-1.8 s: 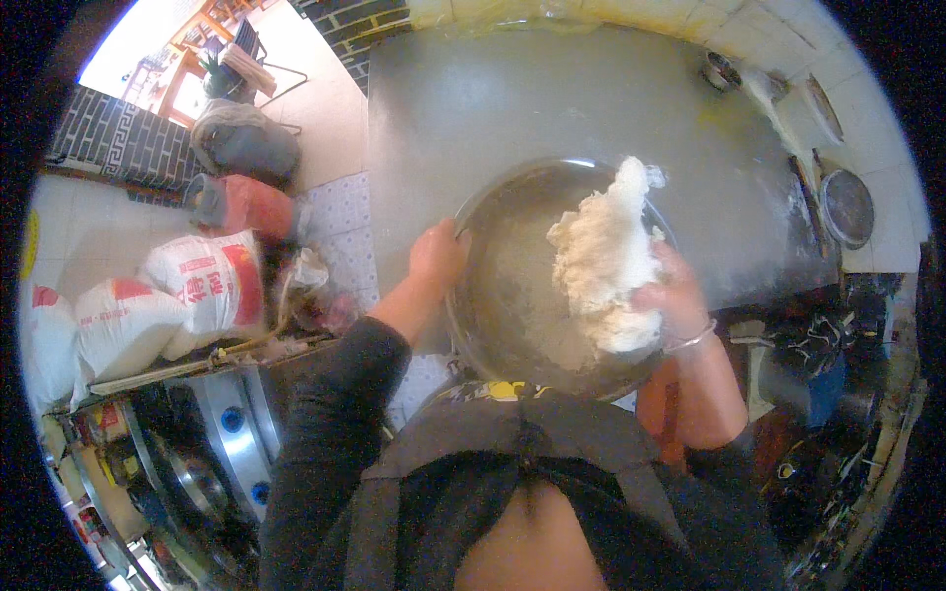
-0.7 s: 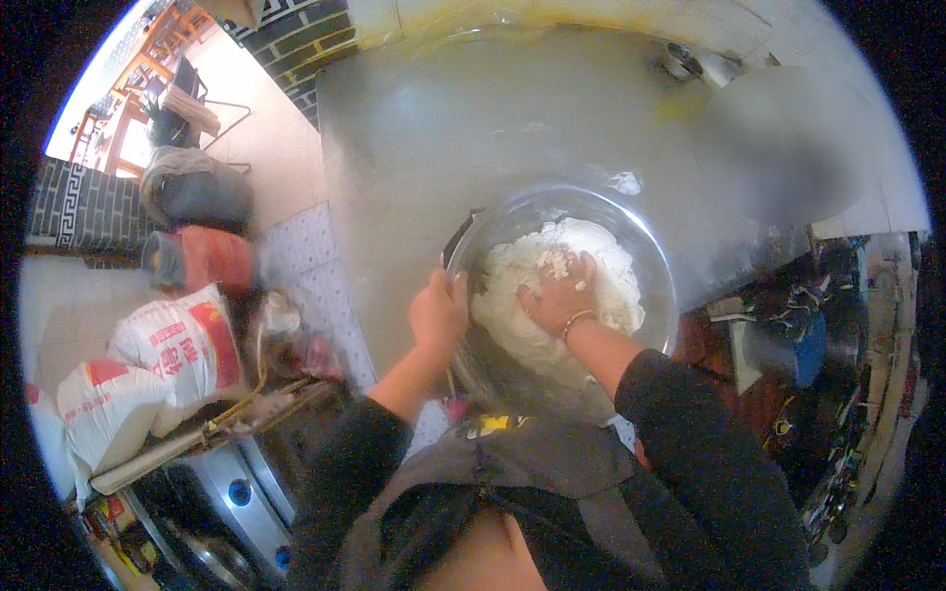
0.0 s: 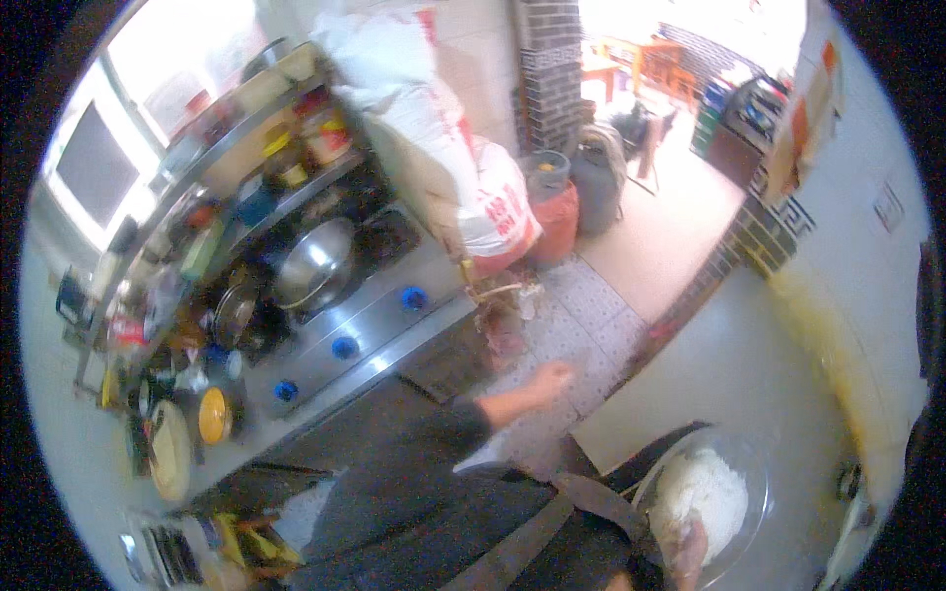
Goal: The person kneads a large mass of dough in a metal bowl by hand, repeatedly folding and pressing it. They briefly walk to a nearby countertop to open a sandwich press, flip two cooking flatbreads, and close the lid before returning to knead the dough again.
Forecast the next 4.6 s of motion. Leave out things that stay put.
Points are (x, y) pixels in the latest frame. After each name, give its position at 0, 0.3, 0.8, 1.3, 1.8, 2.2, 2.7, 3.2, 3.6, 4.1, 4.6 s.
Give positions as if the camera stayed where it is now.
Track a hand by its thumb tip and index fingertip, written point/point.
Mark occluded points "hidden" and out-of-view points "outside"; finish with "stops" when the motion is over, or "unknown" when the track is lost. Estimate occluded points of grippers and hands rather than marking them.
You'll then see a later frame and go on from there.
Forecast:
mass of dough: (699, 502) (706, 495) (703, 470) (715, 458) (699, 458) (696, 476) (687, 481) (683, 480) (694, 474) (703, 477) (708, 478)
smaller steel water bowl: (315, 264) (315, 264) (277, 284) (327, 284) (680, 361) (783, 445) (801, 480) (804, 510) (789, 476) (374, 339) (281, 326)
left hand: (571, 375)/(571, 377) (366, 302)/(387, 308) (296, 308)/(293, 307) (329, 354)/(321, 350) (580, 382)/(581, 363) (694, 427)/(699, 407) (717, 452)/(736, 408) (714, 462)/(750, 421) (680, 443)/(701, 398) (394, 383)/(390, 372) (292, 357)/(294, 351)
right hand: (695, 523)/(688, 516) (669, 489)/(667, 488) (671, 457)/(678, 453) (676, 444)/(687, 433) (708, 450)/(696, 443) (727, 447)/(721, 435) (737, 448)/(736, 435) (730, 449)/(727, 439) (710, 464)/(705, 465) (709, 473)/(707, 471) (703, 479)/(712, 474)

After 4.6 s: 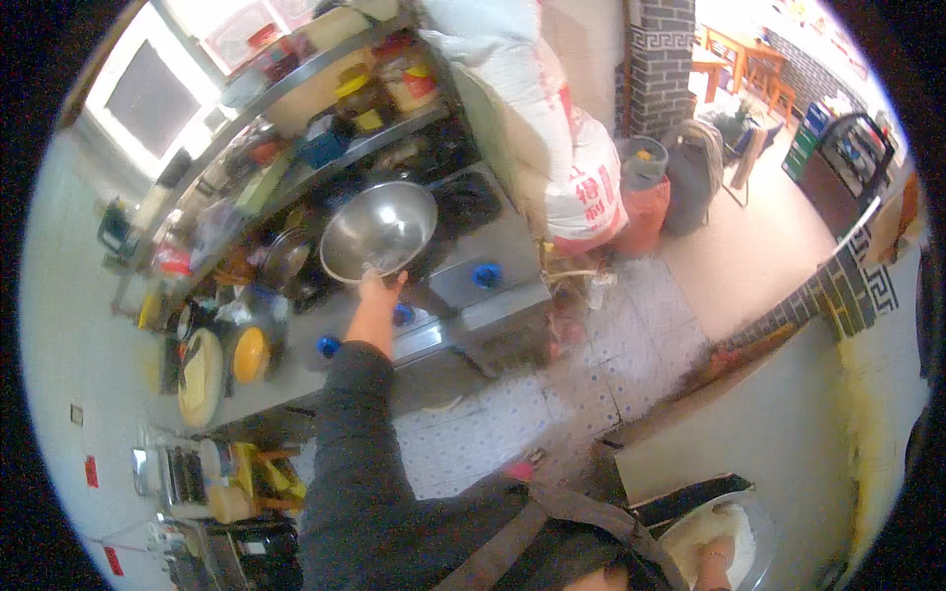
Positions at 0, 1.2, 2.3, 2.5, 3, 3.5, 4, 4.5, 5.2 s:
mass of dough: (707, 547) (700, 530) (702, 532) (698, 528) (708, 531) (711, 532) (724, 553) (733, 545) (722, 530)
smaller steel water bowl: (378, 232) (357, 275) stops
left hand: (378, 265)/(383, 259) (710, 463)/(716, 448) (710, 464)/(713, 453) (711, 463)/(713, 452) (720, 461)/(722, 448) (719, 469)/(720, 460) (724, 494)/(728, 480) (727, 492)/(730, 482) (717, 475)/(722, 456)
right hand: (703, 545)/(712, 545) (678, 561)/(674, 562) (715, 549)/(711, 550) (718, 539)/(714, 540) (737, 512)/(735, 518) (742, 499)/(740, 501) (699, 506)/(701, 511) (715, 488)/(708, 490) (674, 495)/(676, 498)

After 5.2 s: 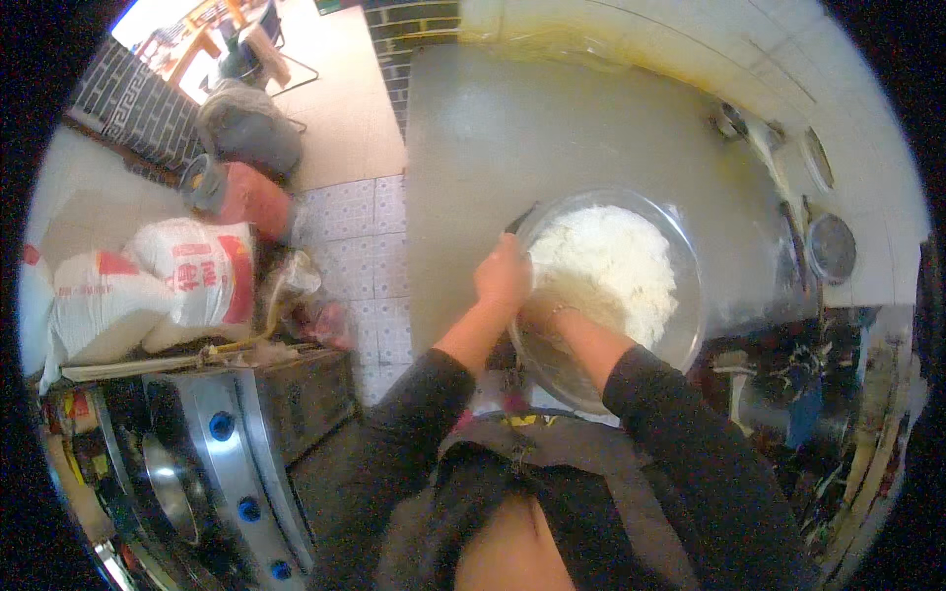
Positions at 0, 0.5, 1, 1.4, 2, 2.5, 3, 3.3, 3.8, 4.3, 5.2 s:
large metal mixing bowl: (608, 301) (586, 299) (575, 311) (577, 305) (583, 313) (575, 311) stops
mass of dough: (600, 284) (587, 298) (570, 305) (572, 306) (582, 300) (574, 305) (564, 313) (571, 310) (573, 299) (571, 306) (565, 328)
left hand: (522, 264)/(508, 248) (491, 320)/(486, 285) (479, 267)/(469, 245) (480, 262)/(475, 248) (483, 272)/(482, 261) (476, 296)/(468, 279) (476, 272)/(470, 255) (481, 275)/(474, 261) (482, 275)/(474, 264) (475, 283)/(463, 274) (480, 261)/(472, 247)
right hand: (519, 314)/(527, 311) (599, 266)/(610, 249) (627, 245)/(629, 250) (580, 316)/(582, 299) (533, 354)/(551, 350) (615, 238)/(616, 239) (576, 305)/(574, 272) (573, 333)/(571, 317) (549, 296)/(553, 289) (610, 220)/(601, 228) (578, 346)/(578, 339)

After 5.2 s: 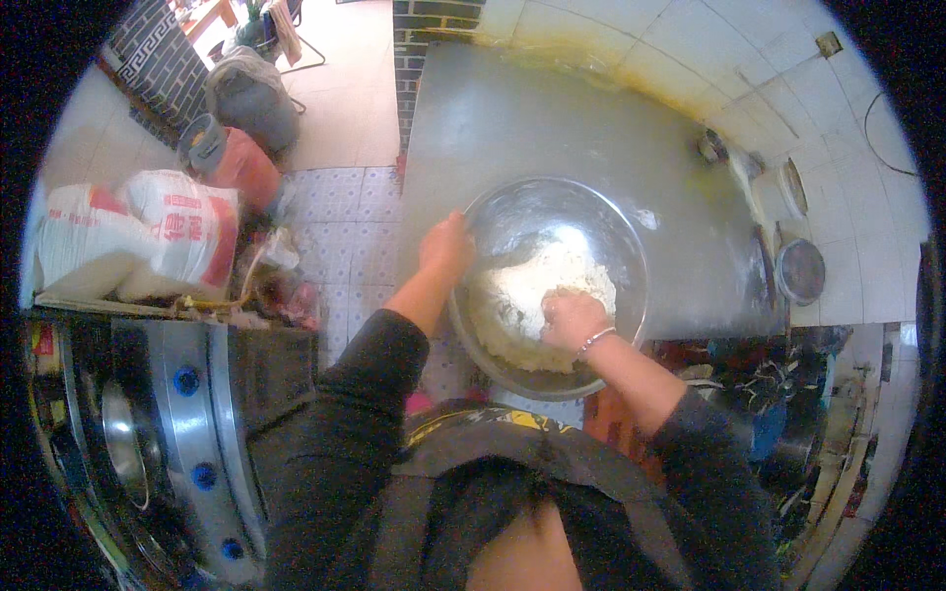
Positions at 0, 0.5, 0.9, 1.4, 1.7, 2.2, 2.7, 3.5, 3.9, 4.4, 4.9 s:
mass of dough: (542, 306) (540, 295) (538, 292) (524, 295) (522, 302) (539, 313) (535, 307) (526, 294) (532, 289) (528, 283) (550, 312)
left hand: (466, 237)/(459, 225) (459, 250)/(454, 240) (462, 302)/(445, 288) (470, 234)/(456, 229) (472, 228)/(458, 224) (467, 229)/(456, 225) (470, 243)/(456, 237) (449, 274)/(436, 249) (447, 270)/(433, 265) (454, 227)/(440, 225) (459, 227)/(445, 222)
right hand: (554, 324)/(554, 318) (505, 308)/(507, 306) (512, 303)/(514, 277) (524, 198)/(522, 216) (496, 247)/(496, 250) (570, 349)/(573, 341) (550, 333)/(554, 327) (563, 244)/(565, 228) (550, 197)/(539, 206) (508, 234)/(508, 236) (574, 353)/(581, 335)

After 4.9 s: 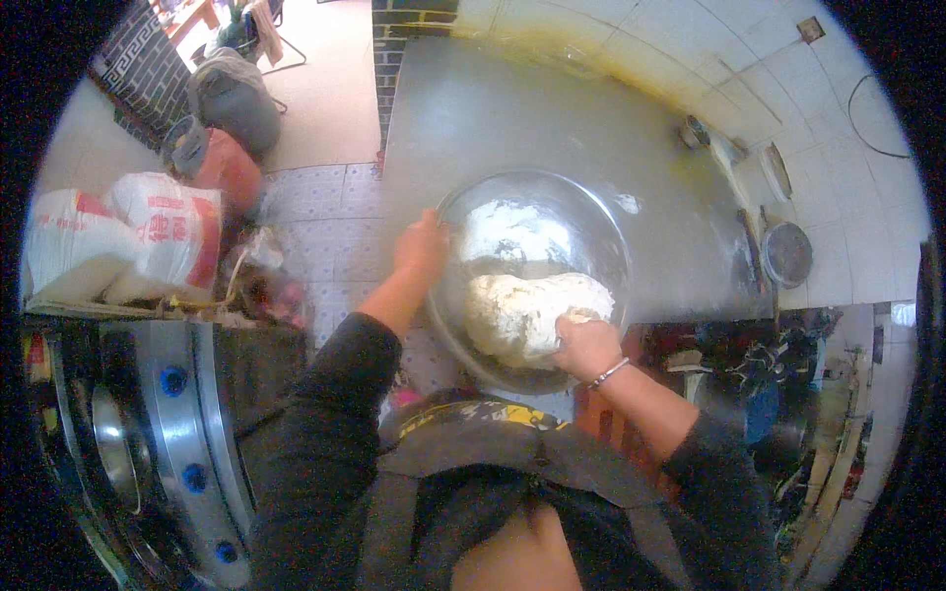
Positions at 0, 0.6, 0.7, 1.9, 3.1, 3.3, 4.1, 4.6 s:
mass of dough: (535, 315) (527, 298) (528, 295) (522, 290) (531, 280) (530, 281) (525, 297) (530, 292)
left hand: (446, 229)/(432, 225) (450, 242)/(436, 235) (451, 244)/(436, 239) (446, 240)/(434, 236) (450, 247)/(438, 244) (444, 242)/(433, 236) (451, 235)/(439, 228) (455, 241)/(442, 235)
right hand: (558, 355)/(566, 337) (531, 321)/(534, 321) (526, 308)/(528, 308) (506, 271)/(505, 255) (505, 290)/(506, 283) (498, 289)/(495, 270) (562, 336)/(576, 295) (556, 298)/(558, 289)

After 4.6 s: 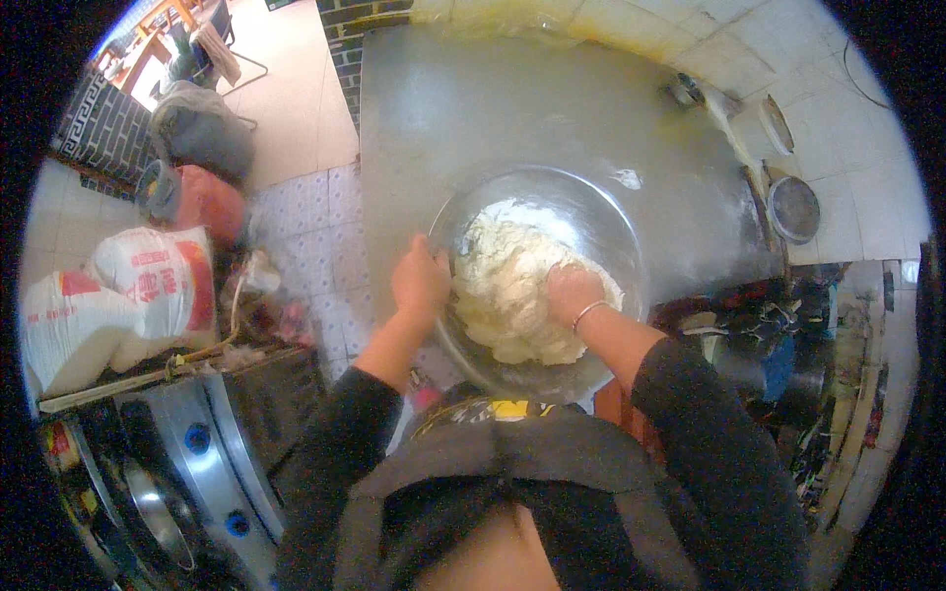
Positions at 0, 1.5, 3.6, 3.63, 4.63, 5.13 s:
left hand: (440, 252)/(425, 246) (438, 259)/(422, 258) (443, 244)/(430, 238) (442, 245)/(429, 239) (433, 242)/(422, 226) (452, 253)/(441, 244)
right hand: (558, 293)/(559, 281) (497, 273)/(503, 268) (564, 334)/(567, 328) (559, 327)/(562, 323) (541, 283)/(543, 273) (542, 309)/(544, 301)

